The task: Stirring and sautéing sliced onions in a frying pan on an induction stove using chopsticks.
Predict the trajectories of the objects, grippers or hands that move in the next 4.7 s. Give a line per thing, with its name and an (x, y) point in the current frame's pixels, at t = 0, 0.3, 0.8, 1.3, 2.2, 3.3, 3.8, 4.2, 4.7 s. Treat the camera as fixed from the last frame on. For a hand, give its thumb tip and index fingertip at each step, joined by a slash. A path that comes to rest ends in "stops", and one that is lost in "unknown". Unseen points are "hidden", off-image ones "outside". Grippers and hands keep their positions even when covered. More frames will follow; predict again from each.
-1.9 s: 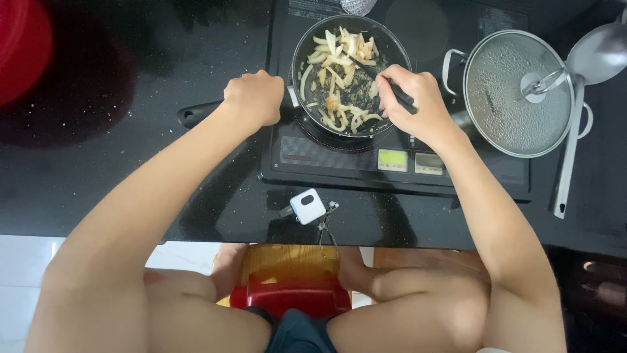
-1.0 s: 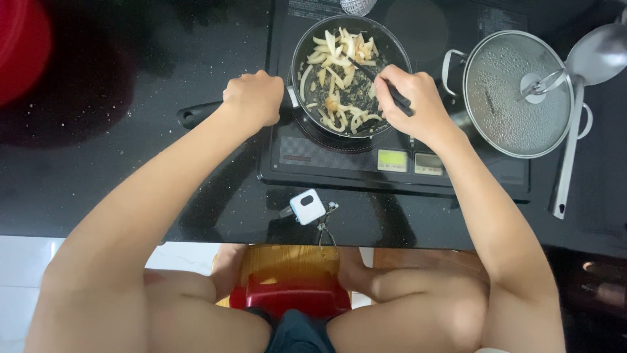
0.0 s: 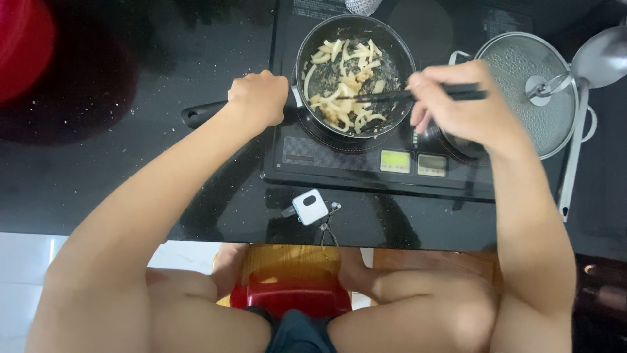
black chopsticks: (411, 96) (396, 106) (413, 89) (406, 92) (381, 107) (388, 71) (401, 79) (396, 70) (414, 92)
right hand: (413, 86)/(410, 114) (390, 85)/(385, 111) (406, 77)/(409, 105) (396, 86)/(393, 103) (377, 102)/(385, 129) (385, 63)/(376, 86) (392, 76)/(391, 98) (389, 65)/(384, 86) (408, 86)/(404, 110)

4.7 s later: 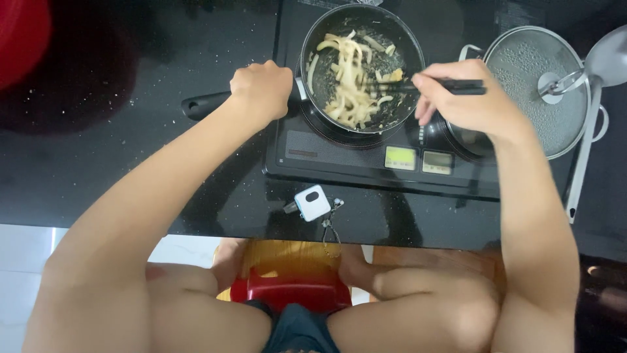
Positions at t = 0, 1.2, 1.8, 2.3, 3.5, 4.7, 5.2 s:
black chopsticks: (423, 87) (435, 75) (411, 87) (404, 78) (394, 66) (402, 72) (383, 81)
sliced onions: (352, 78) (365, 81) (362, 86) (367, 84) (359, 82) (366, 82) (354, 86)
right hand: (417, 82)/(412, 106) (427, 69)/(416, 83) (402, 81)/(393, 96) (399, 70)/(387, 85) (392, 59)/(383, 74) (401, 65)/(390, 76) (383, 78)/(371, 88)

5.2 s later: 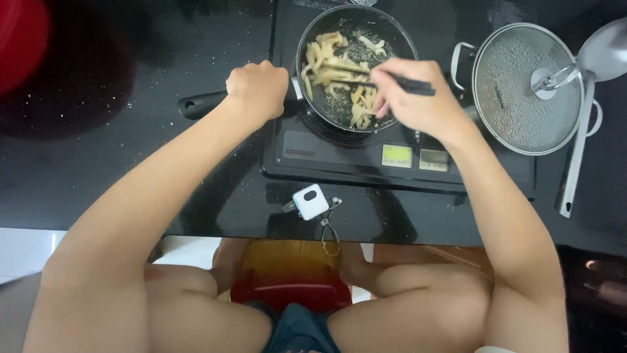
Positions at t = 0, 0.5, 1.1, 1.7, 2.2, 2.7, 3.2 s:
black chopsticks: (378, 79) (391, 66) (434, 126) (410, 102) (368, 84) stops
sliced onions: (343, 75) (335, 69) (466, 113) stops
black frying pan: (358, 69) (357, 69) (428, 111) (409, 86) (362, 69) stops
left hand: (271, 106)/(270, 98) (275, 106)/(274, 90) (343, 122)/(346, 112) (322, 100)/(330, 78) (276, 99)/(282, 68) stops
right hand: (378, 77)/(366, 87) (388, 66)/(382, 76) (438, 130)/(431, 122) (418, 113)/(407, 111) (379, 98)/(366, 96) stops

